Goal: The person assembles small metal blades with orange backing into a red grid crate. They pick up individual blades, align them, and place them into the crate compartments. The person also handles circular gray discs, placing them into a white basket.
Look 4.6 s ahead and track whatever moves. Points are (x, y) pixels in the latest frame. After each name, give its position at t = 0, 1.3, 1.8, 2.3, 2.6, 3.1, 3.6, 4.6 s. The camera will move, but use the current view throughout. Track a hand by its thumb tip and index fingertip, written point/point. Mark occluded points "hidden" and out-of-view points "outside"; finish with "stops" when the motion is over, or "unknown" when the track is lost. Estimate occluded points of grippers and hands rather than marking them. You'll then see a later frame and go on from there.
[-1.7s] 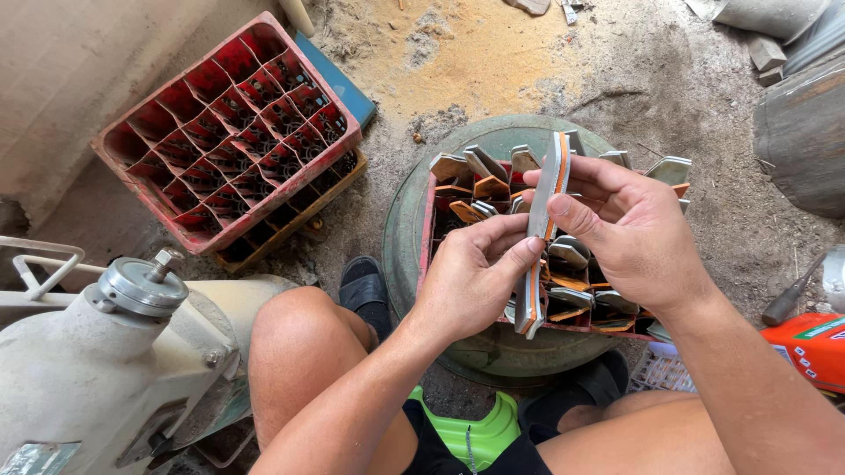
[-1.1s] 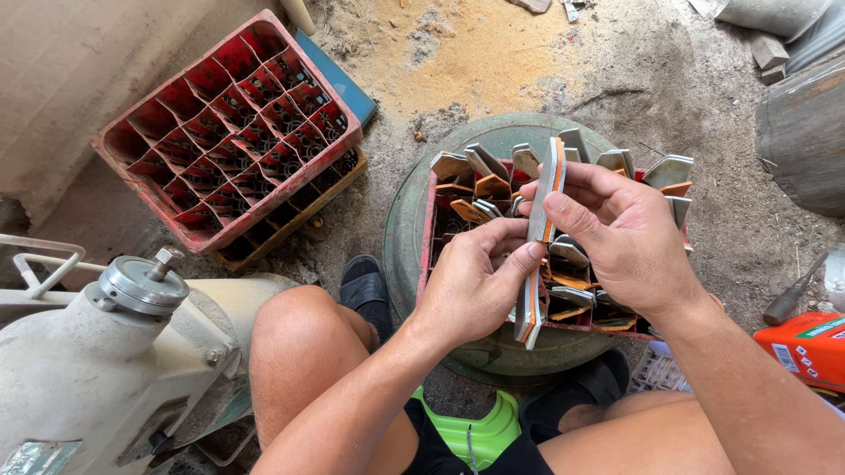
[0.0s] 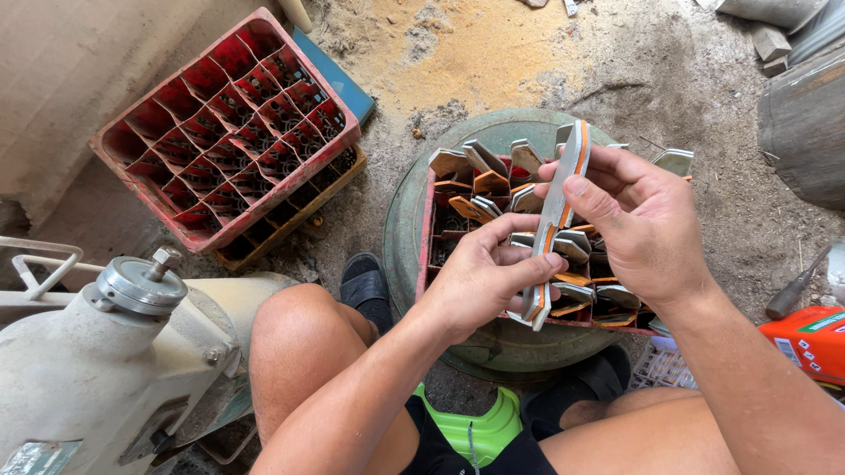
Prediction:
gray and orange blade stack: (554, 222) (558, 224) (577, 234) (590, 222) (585, 207) (562, 240) (585, 246) (572, 253)
left hand: (555, 262)/(553, 227) (551, 269)/(557, 258) (569, 296)/(570, 278) (586, 300)/(583, 268) (551, 279)/(530, 278) (550, 248)/(579, 275) (544, 230)/(570, 274) (552, 221)/(581, 273)
right hand: (573, 185)/(563, 153) (562, 261)/(599, 113) (578, 200)/(569, 165) (587, 183)/(587, 161) (589, 167)/(591, 151) (570, 190)/(541, 174) (686, 114)/(618, 209) (571, 277)/(567, 240)

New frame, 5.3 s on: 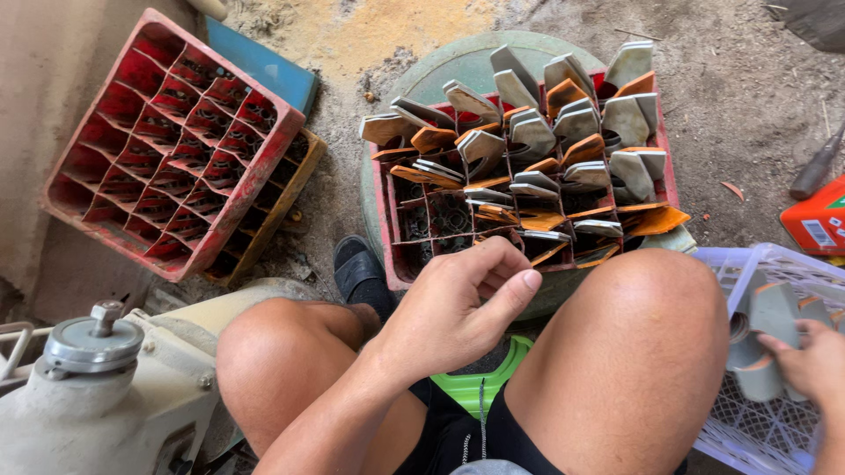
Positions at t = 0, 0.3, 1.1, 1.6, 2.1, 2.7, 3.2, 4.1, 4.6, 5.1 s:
gray notched blade: hidden hidden (423, 185) (423, 185) (401, 182) (409, 169) (403, 132) (429, 181) (403, 194) (384, 178)
orange backing blade: hidden hidden (415, 186) (415, 186) (415, 186) (417, 189) (426, 197) (425, 177) (467, 122) (443, 157)
left hand: (536, 278)/(525, 281) (538, 288)/(528, 283) (523, 397)/(503, 366) (407, 255)/(393, 248) (381, 206)/(368, 183) (379, 197)/(379, 189) (390, 206)/(393, 197) (281, 196)/(297, 190) (424, 250)/(431, 215) (377, 200)/(376, 179)
right hand: (750, 330)/(785, 316) (727, 307)/(755, 294) unknown

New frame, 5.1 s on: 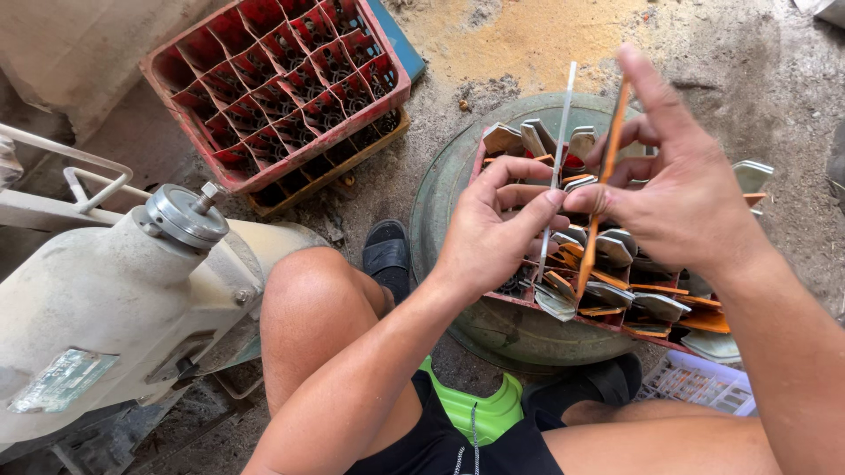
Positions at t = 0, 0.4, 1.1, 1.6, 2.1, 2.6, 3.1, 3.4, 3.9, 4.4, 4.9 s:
gray notched blade: (556, 178) (565, 175) (563, 179) (573, 176) (578, 176) (581, 176) (576, 173) (565, 162) (578, 149) (552, 148) (557, 159)
orange backing blade: (603, 185) (582, 185) (577, 184) (587, 180) (599, 188) (602, 187) (597, 179) (591, 166) (600, 155) (589, 166) (580, 173)
left hand: (553, 195)/(550, 176) (563, 202)/(558, 190) (557, 203)/(558, 185) (564, 216)/(562, 195) (563, 214)/(546, 188) (576, 219)/(582, 208) (581, 224)/(585, 196) (577, 214)/(579, 192) (578, 212)/(583, 192) (550, 200)/(559, 177) (506, 145)/(543, 207)
right hand: (579, 201)/(636, 58) (561, 200)/(597, 70) (554, 202)/(583, 75) (555, 204)/(587, 80) (594, 145)/(570, 97) (597, 144)/(567, 83) (568, 183)/(594, 32) (552, 196)/(565, 56) (554, 166)/(574, 54) (554, 164)/(572, 15) (678, 10)/(592, 115)

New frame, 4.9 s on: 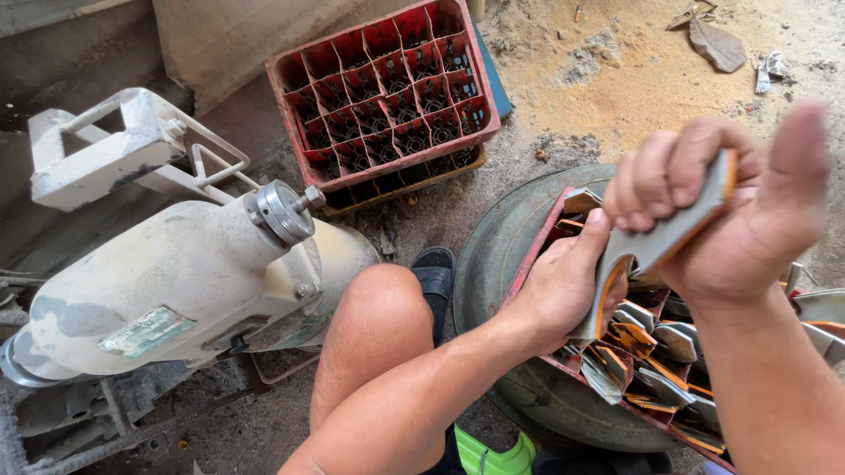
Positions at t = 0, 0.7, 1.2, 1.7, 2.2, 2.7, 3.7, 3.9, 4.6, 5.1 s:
gray notched blade: (654, 240) (524, 145) (559, 141) (611, 164) (624, 178) (629, 182) (634, 186) (632, 191) (632, 197) (646, 233)
orange backing blade: (664, 255) (532, 146) (565, 145) (622, 170) (635, 183) (639, 188) (643, 192) (640, 197) (640, 202) (652, 235)
gray notched blade: hidden (613, 254) (656, 210) (676, 173) (644, 189) (649, 191) (650, 195) (647, 199) (647, 205) (659, 237)
left hand: (601, 211)/(623, 281) (507, 156)/(534, 177) (539, 165)/(542, 174) (581, 196)/(595, 192) (600, 207)/(615, 197) (606, 211)/(621, 203) (618, 221)/(625, 210) (617, 222)/(624, 211) (620, 226)/(624, 215) (636, 256)/(651, 237)
right hand: (844, 141)/(708, 211) (626, 241)/(644, 241) (691, 181)/(702, 172) (693, 143)/(722, 64) (662, 163)/(661, 100) (659, 162)/(655, 107) (658, 168)/(658, 113) (650, 176)/(652, 119) (639, 195)/(664, 109) (634, 234)/(699, 106)

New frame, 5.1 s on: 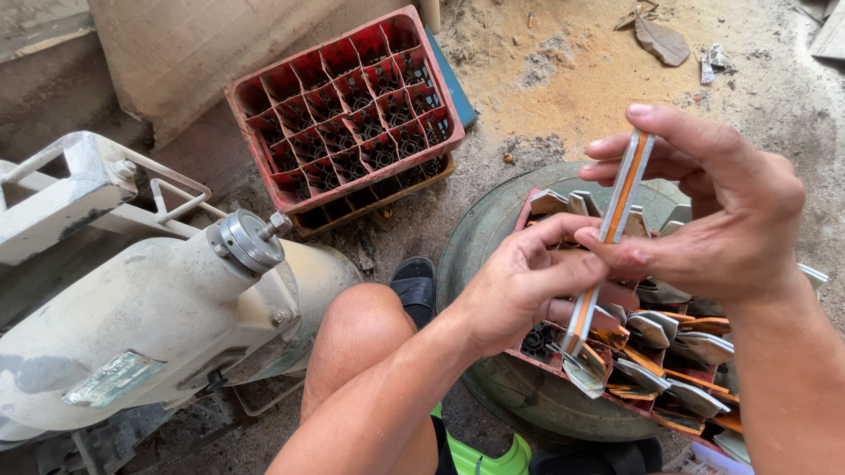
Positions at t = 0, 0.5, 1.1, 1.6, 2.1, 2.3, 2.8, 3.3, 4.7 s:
gray notched blade: (603, 237) (588, 209) (603, 208) (629, 231) (661, 240) (652, 246) (653, 243) (602, 234) hidden
orange backing blade: (610, 239) (599, 212) (620, 223) (639, 240) (672, 251) (666, 259) (667, 260) (607, 238) hidden
gray notched blade: (617, 240) (605, 213) (626, 225) (644, 244) (678, 255) (671, 263) (671, 263) (609, 242) hidden
left hand: (598, 260)/(613, 238) (590, 252)/(601, 227) (582, 241)/(596, 225) (582, 231)/(602, 289) (625, 271)/(644, 277) (637, 297)/(638, 274) (594, 219)/(616, 249) (555, 194)/(553, 227) (539, 263)/(528, 251)
right hand: (591, 240)/(635, 115) (588, 248)/(619, 100) (613, 183)/(595, 157) (767, 108)/(651, 186) (806, 94)/(686, 206) (792, 100)/(677, 202) (818, 110)/(684, 204) (721, 140)/(645, 206) (540, 234)/(545, 205)

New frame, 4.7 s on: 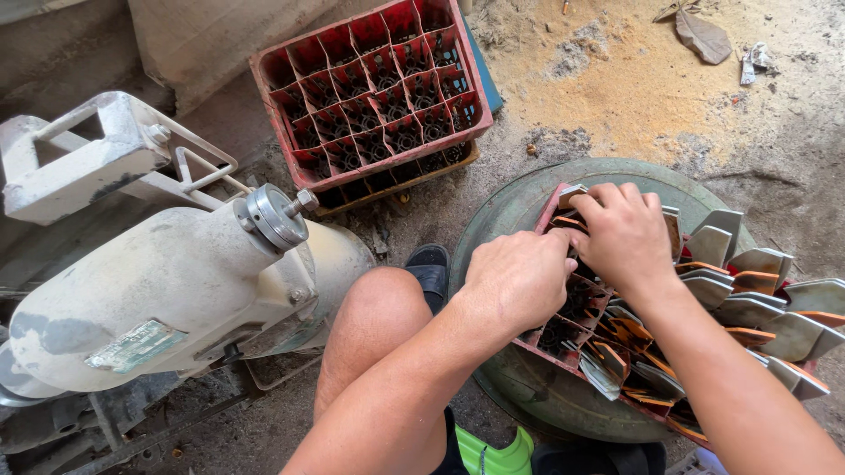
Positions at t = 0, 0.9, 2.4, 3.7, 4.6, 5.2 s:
left hand: (573, 266)/(561, 253) (582, 280)/(560, 270) (566, 206)/(584, 200) (583, 180)/(573, 181) (573, 218)/(589, 210) (573, 210)/(577, 199)
right hand: (569, 235)/(576, 205) (574, 226)/(568, 187) (582, 234)/(568, 210) (571, 232)/(573, 195) (581, 234)/(580, 218) (580, 231)/(582, 215)

